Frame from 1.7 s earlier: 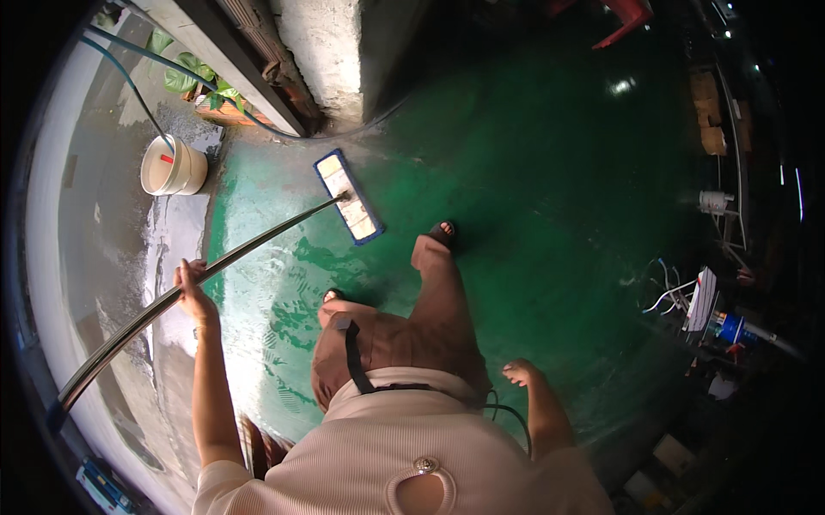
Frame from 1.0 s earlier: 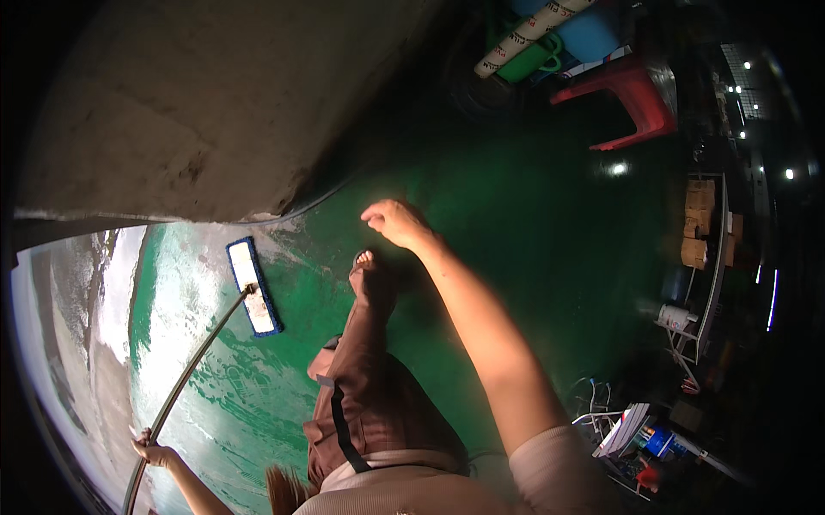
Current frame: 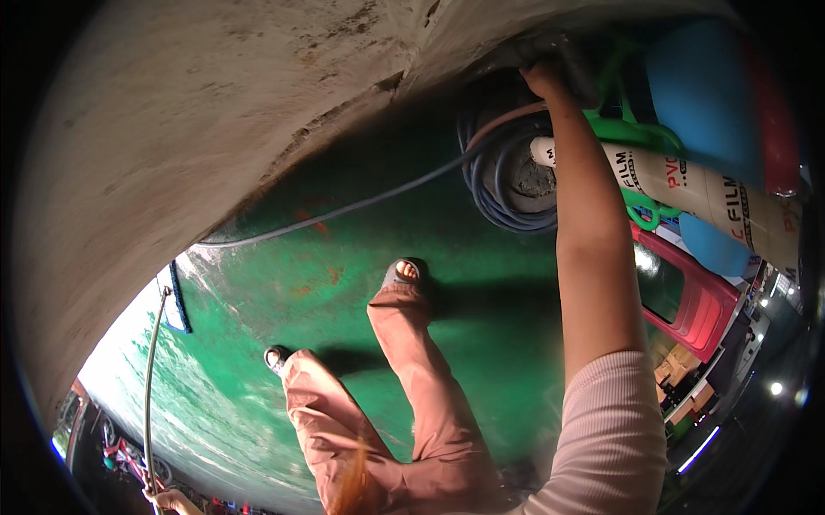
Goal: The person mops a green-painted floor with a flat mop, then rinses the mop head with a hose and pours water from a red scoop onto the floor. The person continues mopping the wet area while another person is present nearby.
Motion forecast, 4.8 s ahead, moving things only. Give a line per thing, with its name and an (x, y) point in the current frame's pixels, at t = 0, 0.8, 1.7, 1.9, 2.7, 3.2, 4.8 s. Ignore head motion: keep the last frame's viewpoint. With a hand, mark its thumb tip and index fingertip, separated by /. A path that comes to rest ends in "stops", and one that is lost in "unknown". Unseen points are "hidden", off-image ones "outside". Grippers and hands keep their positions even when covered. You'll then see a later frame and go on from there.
flat mop with blue pad and metal handle: (171, 292) (169, 293) (133, 400) (132, 396) (93, 400) hidden (88, 222)
left hand: (136, 486)/(136, 473) (140, 487)/(139, 475) (160, 481)/(158, 472) (158, 464)/(152, 456) (73, 428)/(79, 432) unknown
right hand: (513, 67)/(529, 58) (512, 75)/(542, 53) (337, 467)/(332, 447) (283, 489)/(270, 472) (128, 404)/(128, 401) (88, 386)/(89, 376) (78, 247)/(78, 251)

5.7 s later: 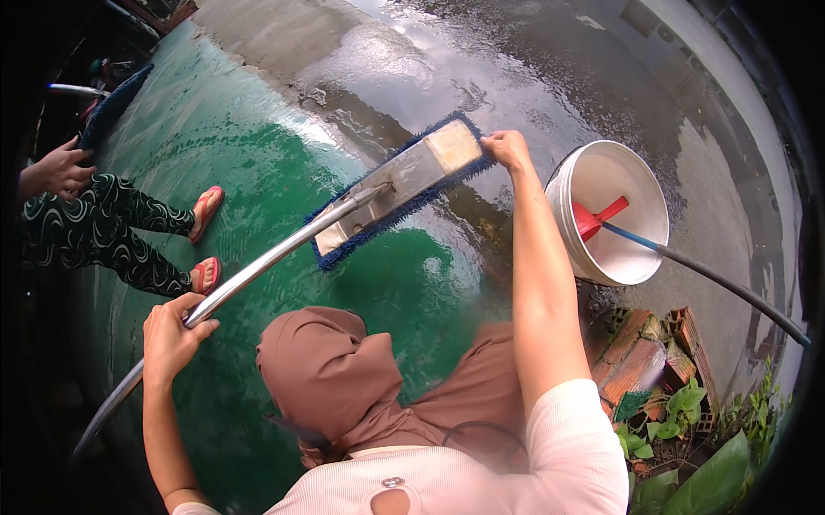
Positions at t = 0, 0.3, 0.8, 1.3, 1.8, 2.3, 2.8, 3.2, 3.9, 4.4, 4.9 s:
flat mop with blue pad and metal handle: (393, 188) (403, 155) (419, 208) (424, 216) (414, 208) stops
blue and grey water hose: (657, 247) (657, 247) (657, 247) (657, 247) (651, 255) (661, 293) (690, 241) (691, 207) (537, 176) (420, 165) (409, 152)
left hand: (216, 324)/(206, 305) (287, 303)/(278, 295) (342, 308)/(338, 309) (348, 339)/(347, 337) (316, 288)/(318, 276) (459, 190)/(464, 175) (507, 176)/(509, 170) (498, 163)/(502, 160) (494, 163)/(499, 176) (413, 131)/(431, 134) (385, 106)/(399, 107)
right hand: (482, 135)/(486, 143) (403, 103)/(406, 100) (389, 268)/(394, 265) (594, 179)/(600, 180) (640, 252)/(646, 252) (671, 300)/(676, 301) (703, 249)/(705, 255) (718, 220)/(721, 240) (584, 193)/(593, 193) (494, 177)/(511, 180) (489, 166)/(505, 162)

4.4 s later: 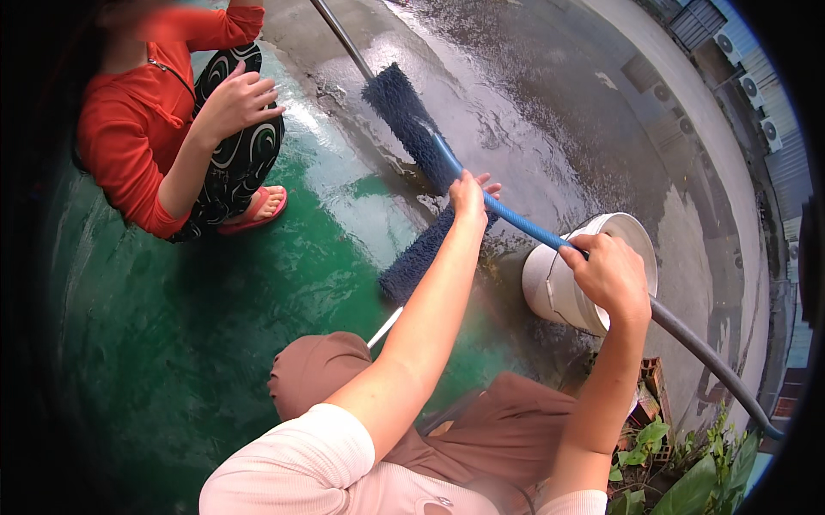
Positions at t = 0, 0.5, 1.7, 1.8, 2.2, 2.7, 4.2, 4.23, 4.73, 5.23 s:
blue and grey water hose: (548, 239) (553, 230) (507, 214) (499, 209) (563, 269) (494, 207) (532, 238) (533, 237) (539, 221) (519, 200)
left hand: (462, 168)/(475, 174) (445, 135)/(454, 139) (413, 101)/(432, 106) (429, 105)/(447, 111) (435, 113)/(451, 116) (413, 120)/(429, 125) (407, 135)/(415, 134) (410, 135)/(417, 132) (430, 112)/(442, 111) (424, 96)/(441, 97)
right hand: (573, 251)/(578, 253) (575, 243)/(581, 238) (504, 171)/(506, 157) (467, 123)/(468, 114) (432, 108)/(442, 104) (507, 227)/(511, 207) (553, 269)/(559, 249) (553, 268)/(559, 248) (567, 275)/(567, 250) (566, 266)/(563, 240)

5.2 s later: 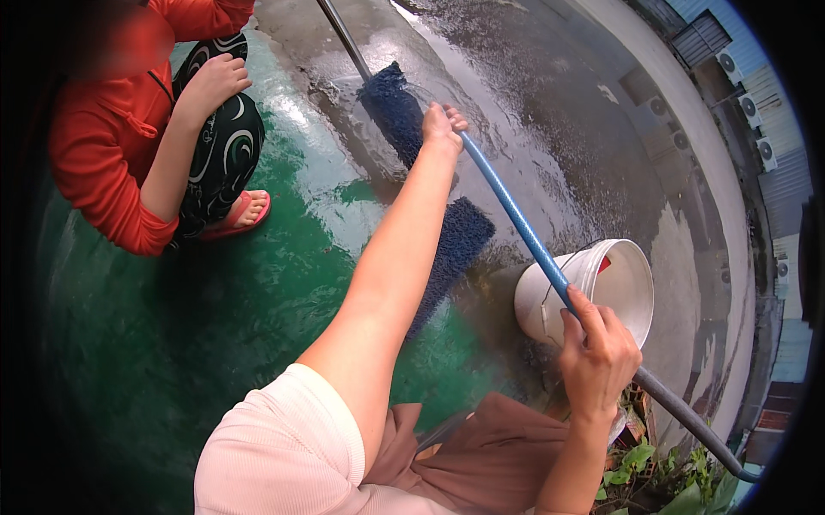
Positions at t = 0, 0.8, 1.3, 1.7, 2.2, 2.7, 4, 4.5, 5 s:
blue and grey water hose: (543, 257) (546, 306) (545, 278) (544, 248) (546, 252) (553, 276) (494, 275) (534, 254) (531, 215)
left hand: (427, 102)/(445, 106) (475, 201)/(477, 200) (437, 158)/(448, 160) (415, 127)/(428, 126) (409, 118)/(428, 119) (452, 174)/(452, 171) (432, 171)/(446, 179) (448, 155)/(456, 161) (446, 111)/(455, 114)
right hand: (576, 316)/(577, 292) (572, 346)/(582, 332) (575, 322)/(582, 308) (586, 312)/(592, 298) (585, 318)/(590, 304) (587, 327)/(592, 317) (543, 336)/(542, 324) (562, 293)/(554, 272) (565, 262)/(559, 240)

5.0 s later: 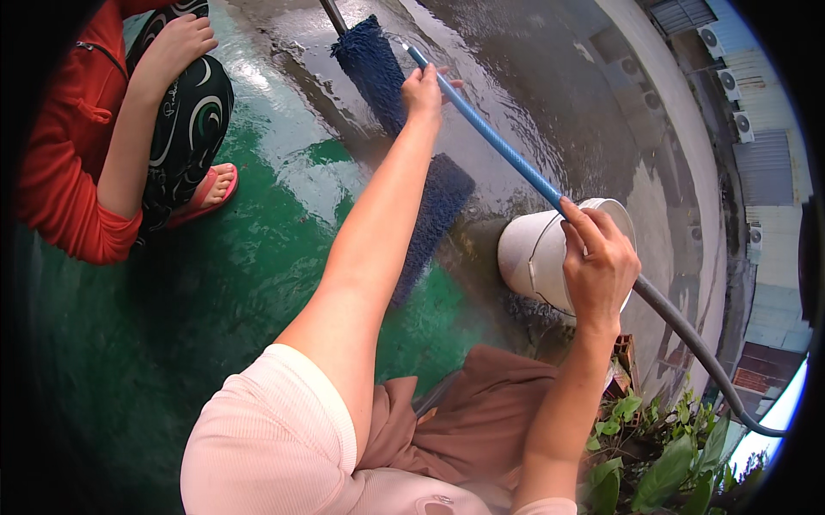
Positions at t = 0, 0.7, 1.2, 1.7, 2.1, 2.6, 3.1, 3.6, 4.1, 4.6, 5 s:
blue and grey water hose: (531, 175) (530, 180) (549, 225) (552, 240) (552, 247) (507, 253) (571, 292) (586, 223) (598, 176) (598, 181) (584, 185)
left hand: (432, 64)/(441, 67) (435, 67)/(442, 70) (459, 131)/(463, 139) (468, 163)/(472, 172) (463, 173)/(461, 182) (453, 181)/(457, 185) (416, 131)/(412, 146) (206, 2)/outside (194, 115)/(210, 104) (196, 129)/(210, 118) (192, 136)/(207, 125)
right hand: (573, 226)/(569, 204) (571, 234)/(567, 211) (578, 264)/(578, 243) (581, 272)/(581, 255) (584, 276)/(585, 258) (481, 191)/(485, 188) (425, 128)/(426, 139) (414, 93)/(431, 95) (407, 42)/(427, 41) (412, 48)/(431, 47) (390, 61)/(410, 62)

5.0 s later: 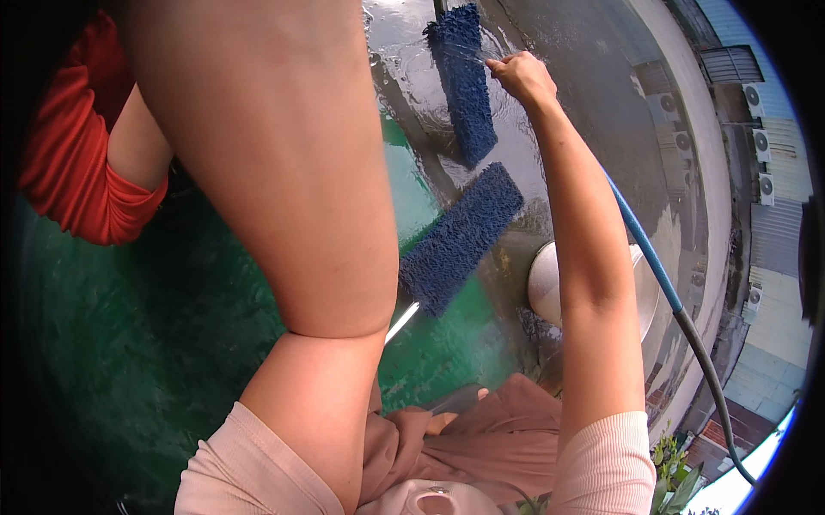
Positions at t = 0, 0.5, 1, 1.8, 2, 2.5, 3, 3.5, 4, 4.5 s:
blue and grey water hose: (644, 242) (651, 241) (665, 297) (612, 355) (610, 348) (636, 322) (617, 354) (653, 306) (620, 345) (650, 302)
left hand: (252, 89)/(272, 78) (255, 93)/(273, 84) (251, 95)/(269, 86) (246, 101)/(266, 93) (248, 105)/(267, 96) (250, 110)/(268, 103) (247, 116)/(265, 108) (251, 113)/(269, 107) (253, 115)/(270, 109) (255, 105)/(273, 101)
right hand: (489, 62)/(505, 68) (481, 49)/(500, 53) (525, 53)/(541, 64) (524, 182)/(533, 195) (511, 178)/(521, 184) (517, 101)/(520, 107) (522, 166)/(527, 175) (530, 73)/(540, 93) (522, 163)/(532, 182) (505, 75)/(517, 98)

